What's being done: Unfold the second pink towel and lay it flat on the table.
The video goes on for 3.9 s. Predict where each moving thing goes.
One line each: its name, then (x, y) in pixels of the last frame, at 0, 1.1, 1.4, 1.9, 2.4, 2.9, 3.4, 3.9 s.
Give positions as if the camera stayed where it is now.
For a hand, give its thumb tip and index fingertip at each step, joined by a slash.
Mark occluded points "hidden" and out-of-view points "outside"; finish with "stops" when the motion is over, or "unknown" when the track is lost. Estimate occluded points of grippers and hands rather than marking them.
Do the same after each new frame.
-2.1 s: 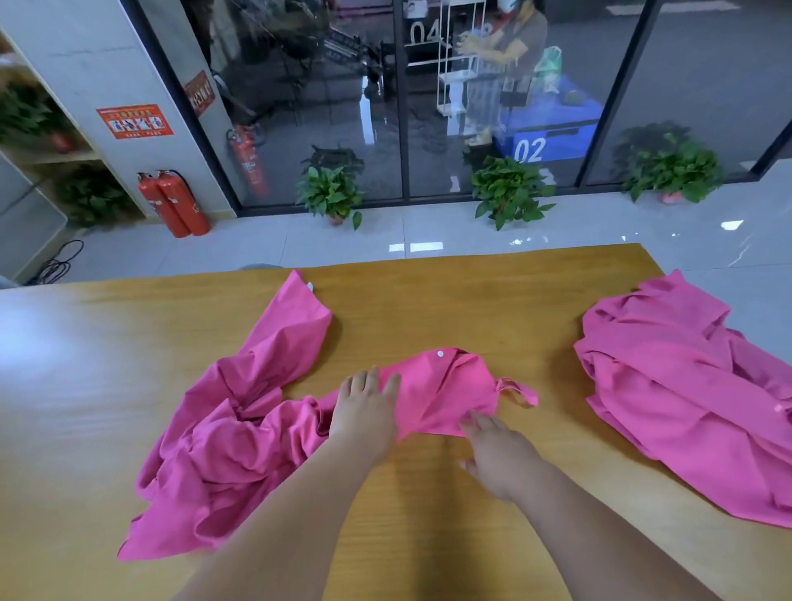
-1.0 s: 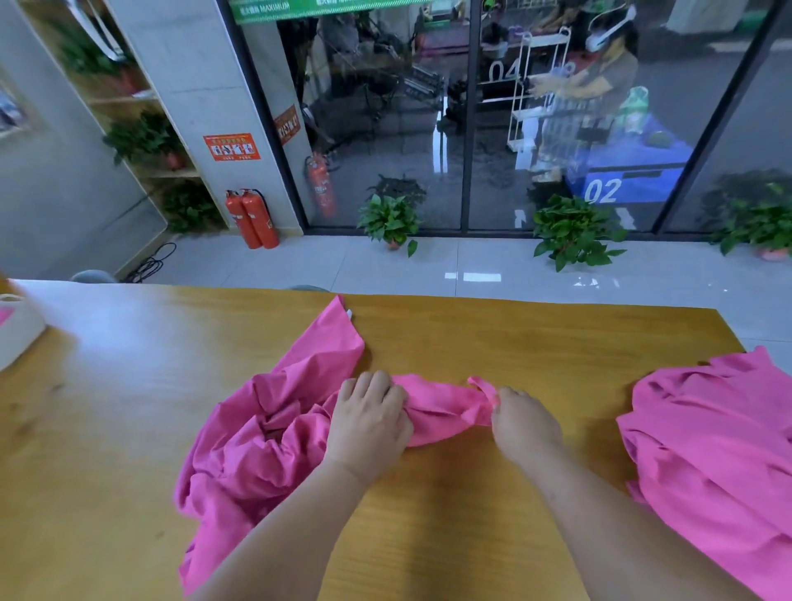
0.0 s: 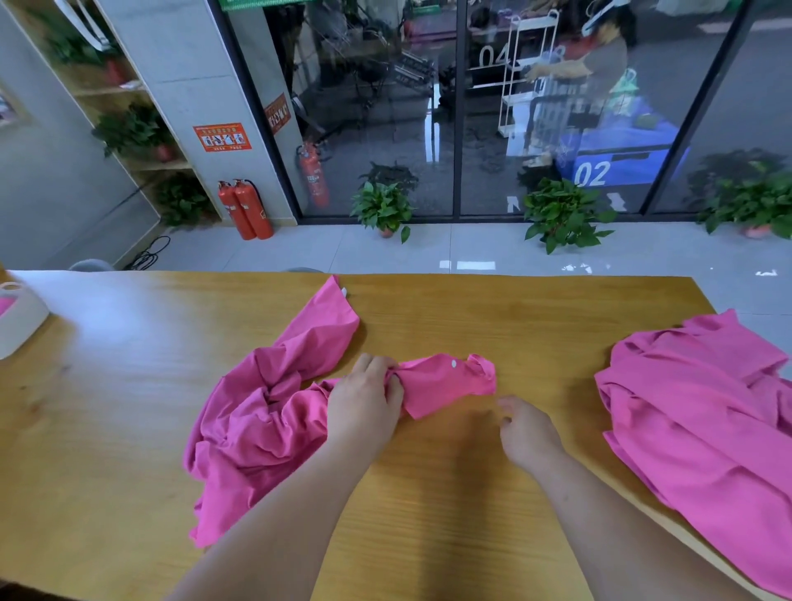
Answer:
pink towel: (295, 415) (308, 362) (305, 358) (315, 383) (353, 384) (340, 361) (342, 354) (387, 367)
left hand: (393, 378)/(394, 368) (388, 370)/(394, 362) (366, 354)/(372, 341) (376, 390)/(382, 371) (342, 334)/(350, 341) (414, 360)/(414, 333) (411, 363)/(397, 321) (416, 329)/(396, 288)
right hand: (509, 418)/(497, 399) (416, 386)/(428, 361) (427, 368)/(447, 355) (430, 403)/(424, 390) (508, 324)/(497, 311) (465, 363)/(479, 349) (460, 360)/(486, 338) (467, 320)/(484, 294)

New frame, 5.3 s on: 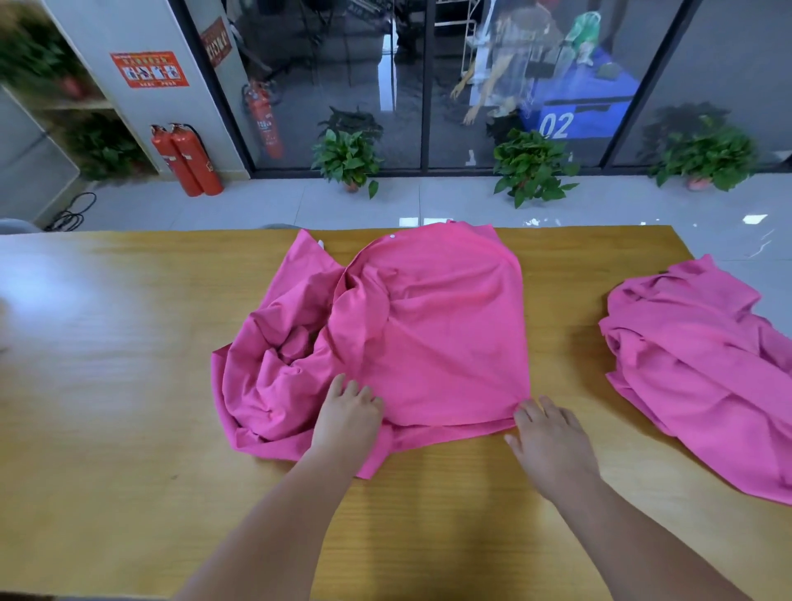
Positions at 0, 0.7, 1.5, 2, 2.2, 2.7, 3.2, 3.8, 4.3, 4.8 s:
pink towel: (371, 341) (387, 366) (422, 413) (438, 433) (439, 428) (452, 434) (449, 413) (427, 415) (423, 413) (407, 437)
left hand: (356, 429)/(360, 424) (418, 494)/(431, 480) (546, 540)/(550, 533) (502, 542)/(470, 520) (473, 528)/(456, 491) (460, 516)/(451, 487) (318, 419)/(333, 395) (277, 410)/(286, 405) (286, 427)/(287, 412) (266, 439)/(260, 436)
right hand: (506, 434)/(515, 410) (511, 491)/(501, 471) (556, 510)/(573, 457) (613, 531)/(601, 493) (538, 525)/(538, 471) (532, 485)/(554, 471) (376, 416)/(376, 383) (383, 406)/(379, 397) (370, 416)/(389, 414) (338, 441)/(339, 442)

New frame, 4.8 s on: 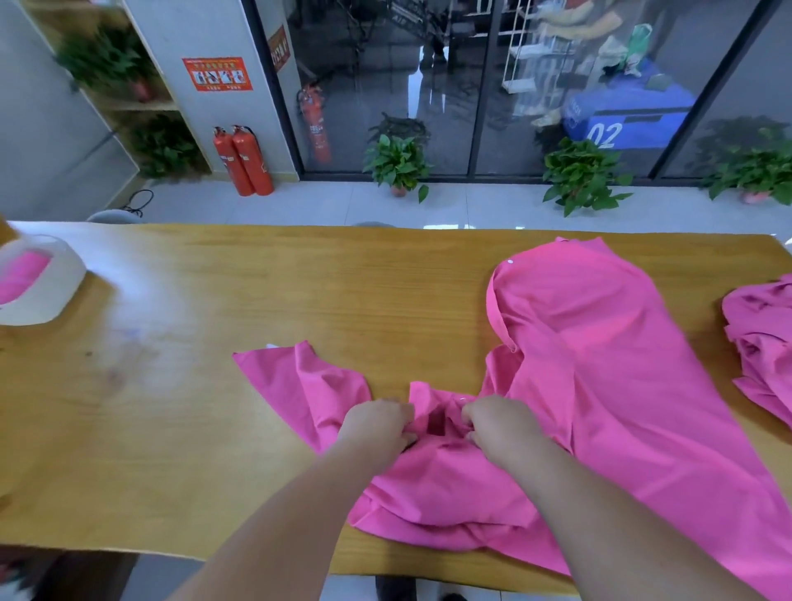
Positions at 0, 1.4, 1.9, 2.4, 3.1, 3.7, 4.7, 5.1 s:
pink towel: (557, 427) (536, 413) (451, 398) (426, 374) (419, 373) (380, 343) (322, 304) (329, 335)
left hand: (412, 425)/(403, 422) (364, 407)/(367, 398) (251, 328)/(256, 312) (171, 251)/(156, 221) (178, 321)/(181, 316) (179, 316)/(193, 306) (184, 337)/(193, 314) (158, 380)/(166, 352)
right hand: (476, 430)/(475, 431) (410, 403)/(411, 376) (344, 378)/(357, 349) (319, 347)/(339, 315) (322, 327)/(332, 313) (342, 315)/(340, 308) (226, 315)/(246, 296) (220, 400)/(229, 360)

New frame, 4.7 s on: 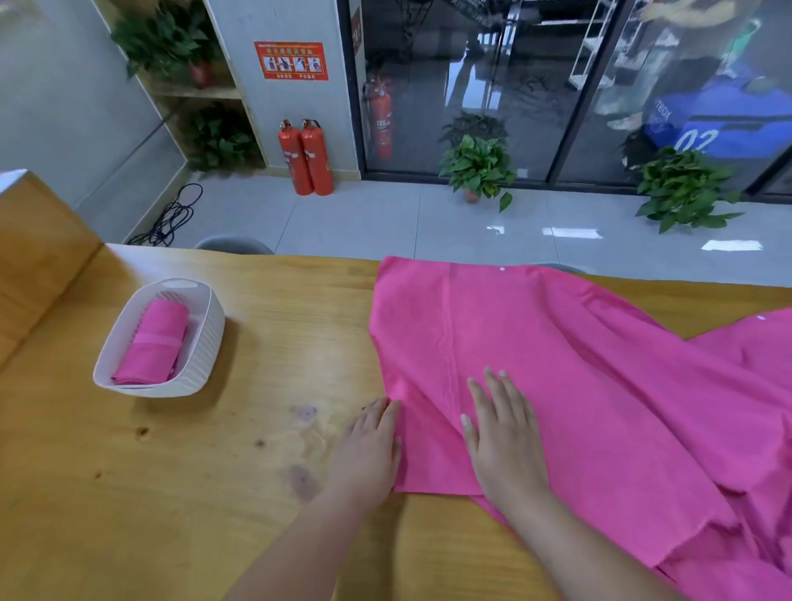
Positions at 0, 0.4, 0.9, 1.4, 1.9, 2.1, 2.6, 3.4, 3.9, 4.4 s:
pink towel: (631, 421) (661, 475) (715, 509) (743, 574) outside (767, 594) outside outside outside outside
left hand: (396, 433)/(395, 398) (373, 495)/(373, 452) (373, 586)/(371, 562) outside outside outside outside outside outside outside
right hand: (468, 416)/(476, 383) (465, 532)/(469, 474) outside/(519, 561) outside outside outside outside outside outside outside

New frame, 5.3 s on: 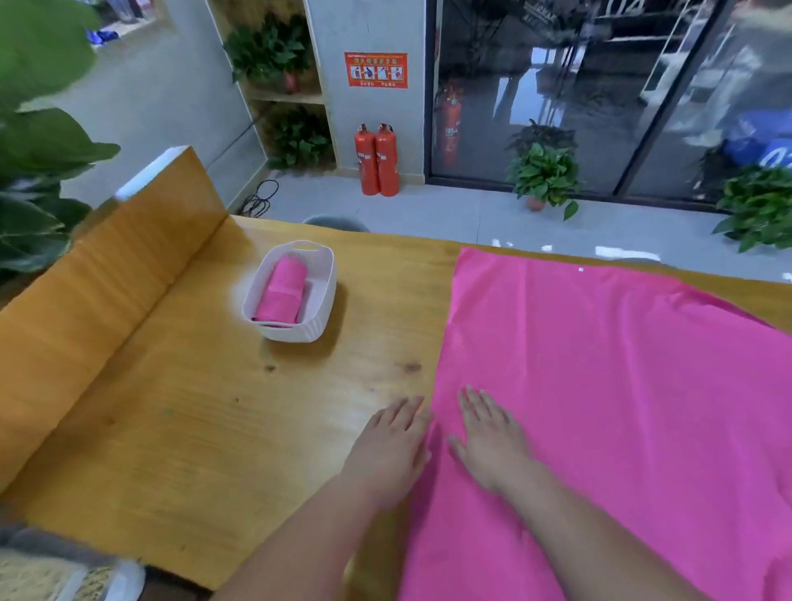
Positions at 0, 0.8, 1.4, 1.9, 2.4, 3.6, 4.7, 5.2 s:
pink towel: (668, 446) (517, 317) (498, 287) (504, 301) (544, 384) (735, 550) outside outside
left hand: (426, 445)/(430, 407) (387, 348)/(390, 313) (388, 356)/(390, 317) (381, 350)/(387, 315) (388, 413)/(396, 386) outside/(662, 588) outside outside
right hand: (449, 429)/(463, 384) (424, 277)/(444, 260) (394, 248)/(407, 234) (396, 258)/(407, 245) (423, 395)/(439, 367) outside outside outside

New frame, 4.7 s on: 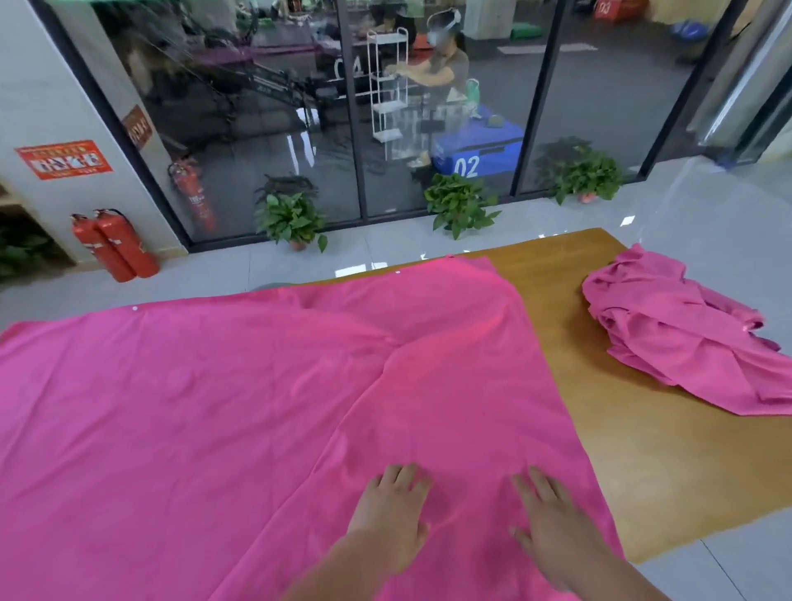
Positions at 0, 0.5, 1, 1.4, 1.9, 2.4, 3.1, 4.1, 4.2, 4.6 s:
pink towel: (322, 421) (367, 463) (392, 458) (353, 400) (356, 352) (357, 347) (369, 363) (428, 468) stops
left hand: (425, 518)/(427, 471) (527, 559)/(497, 492) (545, 499)/(513, 451) (471, 360)/(448, 331) (438, 305)/(416, 287) (440, 305)/(419, 288) (475, 352)/(452, 334) outside/(567, 556) outside/(560, 563) outside/(463, 600)
right hand: (510, 520)/(515, 461) (583, 512)/(565, 446) (598, 453)/(578, 424) (516, 343)/(511, 314) (479, 289)/(481, 271) (474, 268)/(483, 252) (513, 372)/(516, 353) (684, 534)/(650, 477) (675, 542)/(640, 484) (571, 592)/(529, 529)

